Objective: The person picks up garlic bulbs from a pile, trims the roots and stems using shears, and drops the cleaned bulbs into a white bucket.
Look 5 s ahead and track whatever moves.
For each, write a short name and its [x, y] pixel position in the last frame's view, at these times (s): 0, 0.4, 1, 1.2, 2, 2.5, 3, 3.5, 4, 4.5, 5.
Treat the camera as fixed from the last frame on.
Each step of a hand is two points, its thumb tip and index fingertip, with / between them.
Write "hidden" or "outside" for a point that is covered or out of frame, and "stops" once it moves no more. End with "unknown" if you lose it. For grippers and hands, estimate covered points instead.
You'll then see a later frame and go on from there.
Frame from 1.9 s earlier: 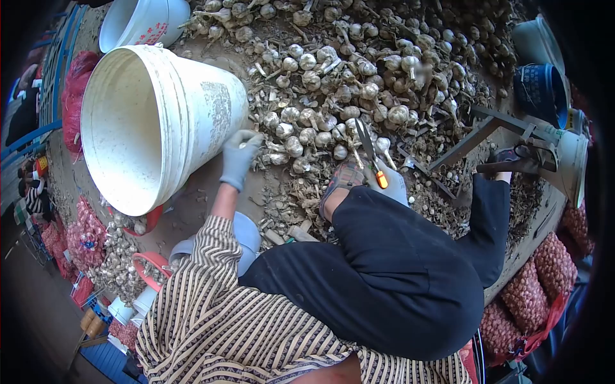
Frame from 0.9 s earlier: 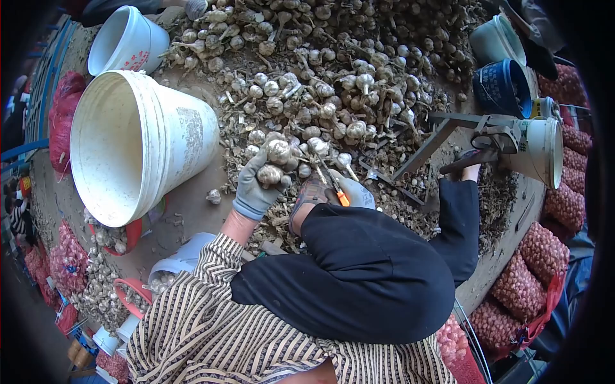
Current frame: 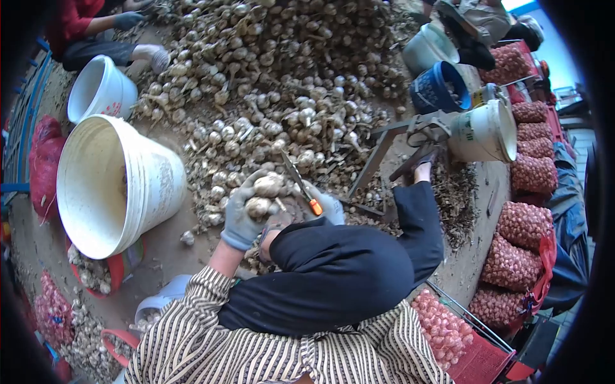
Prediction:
orange-handled shears: [303, 188] [326, 193] [329, 198] [331, 199] [343, 200] [308, 195] [295, 200] [289, 206] [311, 194] [300, 170] [299, 202]
handful of garlic bulbs: [263, 194] [56, 192] hidden hidden hidden hidden hidden hidden hidden hidden hidden
white garlic bulb: [187, 238] [187, 238] [189, 235] [201, 236] hidden hidden [214, 205] stops
large garlic bulb: hidden hidden hidden hidden hidden [230, 192] [263, 192] [263, 195] [253, 184] [273, 187] [202, 213]
left hand: [253, 189]/[267, 171] [62, 207]/[52, 185] [196, 239]/[186, 235] [199, 240]/[192, 231] [233, 206]/[217, 199] [225, 207]/[224, 170] [268, 199]/[259, 167] [264, 203]/[255, 169] [265, 194]/[252, 165] [278, 204]/[274, 173] [183, 209]/[203, 197]
right hand: [296, 197]/[300, 184] [269, 249]/[267, 245] [273, 247]/[274, 247] [273, 247]/[272, 245] [268, 245]/[268, 239] [278, 232]/[277, 225] [300, 213]/[296, 191] [292, 219]/[289, 201] [302, 207]/[305, 192] [283, 180]/[281, 169] [311, 213]/[305, 189]

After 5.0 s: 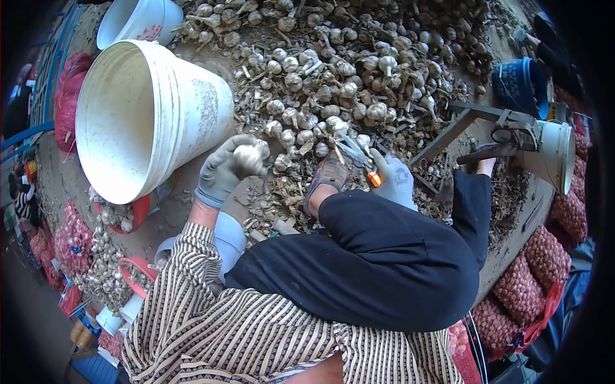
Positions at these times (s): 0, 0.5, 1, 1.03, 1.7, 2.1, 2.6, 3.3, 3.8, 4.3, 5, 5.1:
orange-handled shears: [363, 161] [365, 163] [332, 155] [331, 154] [381, 155] [370, 169] [352, 153] [363, 159] [338, 154] [379, 154] [355, 152] [351, 150]
white garlic bulb: [267, 144] [268, 142] [297, 142] [300, 143] [109, 114] hidden hidden hidden hidden hidden hidden hidden
garlic bulb: hidden hidden hidden hidden [293, 142] [291, 134] [314, 138] hidden hidden hidden hidden hidden
garlic bulb: hidden hidden hidden hidden [277, 123] [277, 123] [277, 123] [291, 112] [302, 142] [110, 111] hidden hidden
garlic bulb: hidden hidden hidden hidden hidden hidden hidden hidden hidden [306, 122] [313, 122] [320, 133]
left hand: [226, 152]/[253, 139] [278, 150]/[261, 134] [308, 155]/[293, 139] [310, 155]/[295, 140] [170, 134]/[133, 116] [300, 135]/[283, 131] [320, 148]/[303, 131] [298, 124]/[284, 108] [320, 154]/[302, 137] [121, 122]/[90, 115] [324, 132]/[310, 116] [327, 142]/[318, 122]
right hand: [373, 177]/[373, 148] [360, 184]/[367, 156] [340, 167]/[342, 140] [341, 167]/[343, 139] [372, 168]/[380, 155] [355, 182]/[361, 161] [350, 169]/[357, 149] [360, 171]/[369, 148] [340, 179]/[346, 150] [361, 167]/[371, 150] [355, 169]/[365, 148] [352, 166]/[361, 145]

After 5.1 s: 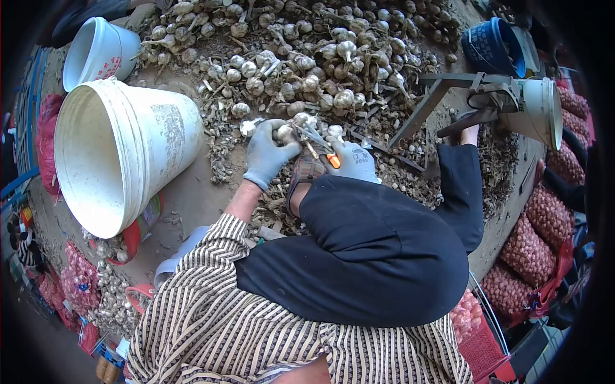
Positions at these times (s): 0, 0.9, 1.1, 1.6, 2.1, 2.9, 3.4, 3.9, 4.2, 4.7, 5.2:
orange-handled shears: [322, 144] [334, 150] [323, 153] [313, 148] [321, 147] [330, 154] [333, 160] [350, 147] [345, 152] [303, 147] [335, 156]
garlic bulb: [285, 133] [256, 152] [249, 157] [264, 164] [282, 172] [287, 175] [279, 181] hidden hidden hidden hidden
white garlic bulb: [248, 128] [255, 125] [253, 129] [273, 140] [283, 138] [296, 146] [289, 153] hidden hidden hidden hidden
garlic bulb: [240, 109] [240, 109] [240, 109] [240, 109] [240, 109] [240, 109] [240, 109] [240, 109] [243, 105] [271, 143] hidden
left hand: [295, 141]/[282, 123] [259, 130]/[245, 122] [240, 132]/[260, 128] [277, 152]/[273, 135] [264, 133]/[293, 134] [280, 142]/[300, 138] [273, 149]/[287, 142] [185, 140]/[162, 124] [253, 108]/[232, 103] [275, 151]/[251, 108] [249, 168]/[246, 158]
right hand: [325, 160]/[331, 137] [329, 159]/[336, 138] [322, 166]/[325, 141] [317, 167]/[318, 133] [325, 170]/[324, 131] [349, 163]/[338, 135] [340, 168]/[338, 143] [343, 156]/[348, 144] [336, 163]/[340, 145] [310, 167]/[310, 136] [326, 167]/[332, 149]

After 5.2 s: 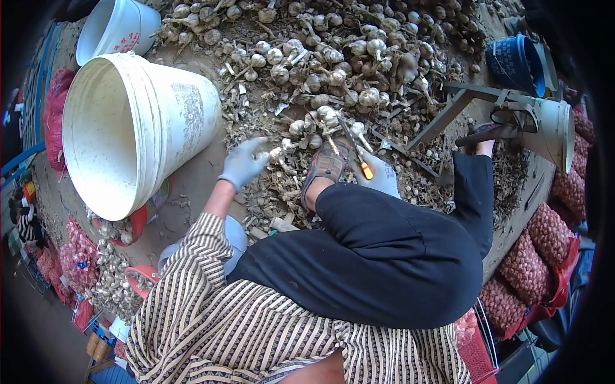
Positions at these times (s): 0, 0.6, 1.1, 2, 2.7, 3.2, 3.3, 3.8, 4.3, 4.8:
orange-handled shears: [357, 154] [328, 156] [371, 144] [339, 156] [362, 156] [341, 154] [341, 153] [378, 150] [362, 162] [342, 155]
garlic bulb: [276, 154] [297, 152] [96, 129] hidden hidden hidden hidden hidden hidden hidden
garlic bulb: hidden hidden [267, 160] [304, 144] hidden hidden hidden hidden hidden hidden
garlic bulb: [297, 128] [297, 128] [297, 128] [297, 128] [301, 123] [308, 138] [305, 141] hidden hidden hidden
garlic bulb: hidden hidden hidden hidden hidden hidden hidden hidden [307, 116] [310, 135]
left hand: [268, 157]/[265, 147] [310, 165]/[295, 154] [138, 145]/[88, 143] [305, 153]/[291, 117] [297, 129]/[298, 109] [307, 150]/[301, 105] [307, 152]/[304, 106] [175, 123]/[159, 105] [317, 124]/[301, 112] [321, 146]/[314, 131]
right hand: [348, 164]/[355, 147] [343, 170]/[338, 143] [364, 155]/[370, 136] [339, 170]/[343, 152] [346, 166]/[350, 154] [337, 165]/[341, 149] [336, 165]/[339, 148] [367, 160]/[370, 151] [310, 199]/[309, 185] [345, 174]/[349, 152]

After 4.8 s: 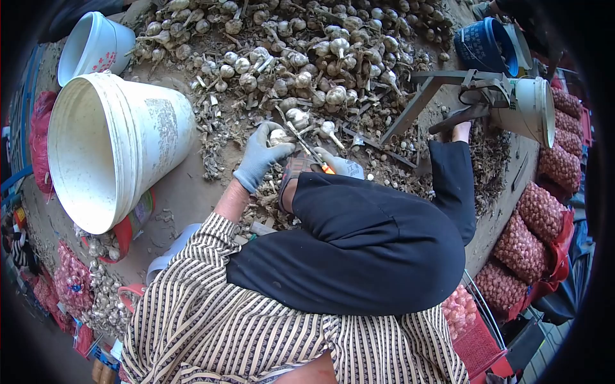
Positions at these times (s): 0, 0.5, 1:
orange-handled shears: [313, 155] [328, 152] [347, 162]
garlic bulb: [279, 137] [251, 131] hidden
left hand: [290, 146]/[283, 133] [266, 135]/[262, 127] [288, 149]/[281, 143]
right hand: [317, 172]/[320, 151] [335, 164]/[335, 150] [285, 210]/[289, 212]

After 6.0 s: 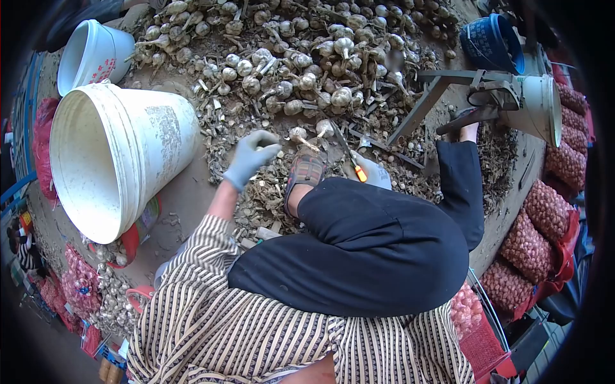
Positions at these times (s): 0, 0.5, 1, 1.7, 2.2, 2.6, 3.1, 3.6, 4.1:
orange-handled shears: hidden hidden [347, 147] [342, 152] [363, 142] [359, 150] [342, 145] [335, 142] [352, 142]
long-stemmed garlic bulb: [298, 134] [297, 140] [269, 159] hidden hidden hidden hidden hidden hidden
garlic bulb: [324, 128] [324, 128] [324, 128] [311, 139] [82, 148] hidden hidden hidden hidden
garlic bulb: hidden hidden hidden hidden hidden hidden [304, 126] [268, 125] hidden
left hand: [273, 151]/[275, 134] [305, 148]/[291, 139] [267, 154]/[278, 152] [303, 130]/[319, 137] [88, 160]/[56, 150] [304, 90]/[313, 72] [312, 135]/[301, 117] [249, 126]/[262, 114] [235, 53]/[250, 30]

